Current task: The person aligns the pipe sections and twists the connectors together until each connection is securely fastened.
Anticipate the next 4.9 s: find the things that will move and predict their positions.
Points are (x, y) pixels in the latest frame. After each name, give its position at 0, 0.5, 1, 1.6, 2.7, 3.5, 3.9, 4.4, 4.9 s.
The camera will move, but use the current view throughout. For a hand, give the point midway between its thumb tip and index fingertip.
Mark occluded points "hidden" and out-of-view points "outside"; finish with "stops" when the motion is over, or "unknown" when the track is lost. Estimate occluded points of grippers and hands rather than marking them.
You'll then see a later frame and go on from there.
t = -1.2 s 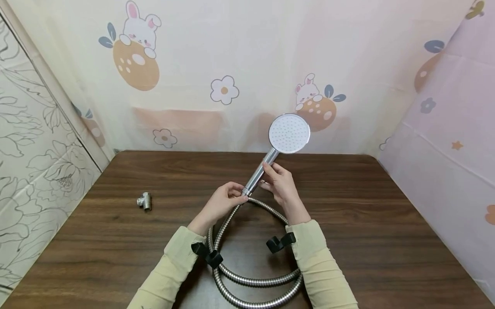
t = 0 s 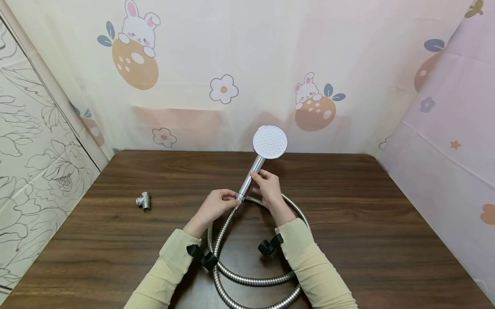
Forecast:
chrome shower head with white face: (261, 159) (253, 160) (247, 162) (243, 165) (238, 168) (235, 173) stops
right hand: (258, 172) (252, 173) (249, 176) (246, 179) (245, 181) (243, 185) stops

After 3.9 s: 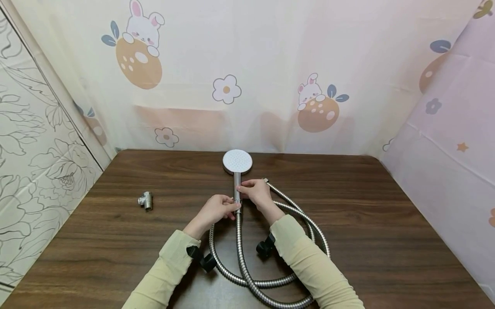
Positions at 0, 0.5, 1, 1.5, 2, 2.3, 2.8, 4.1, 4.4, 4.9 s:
left hand: (246, 207) (246, 209) (242, 205) (230, 199) (214, 193) (204, 190) (189, 188) (159, 190) (158, 191) (152, 197)
right hand: (245, 187) (246, 187) (249, 187) (258, 179) (263, 175) (265, 173) (268, 175) (271, 183) stops

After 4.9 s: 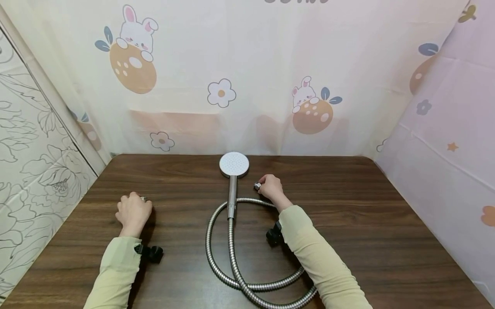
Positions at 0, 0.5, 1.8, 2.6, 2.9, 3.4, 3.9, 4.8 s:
small metal angle valve: (142, 200) (142, 201) (173, 193) (190, 189) (197, 186) (206, 183) (212, 182) (227, 181)
left hand: (148, 202) (149, 204) (179, 187) (197, 183) (203, 180) (210, 178) (217, 178) (230, 178)
right hand: (266, 188) (267, 187) (264, 182) (259, 182) (259, 180) (258, 180) (254, 182) (252, 181)

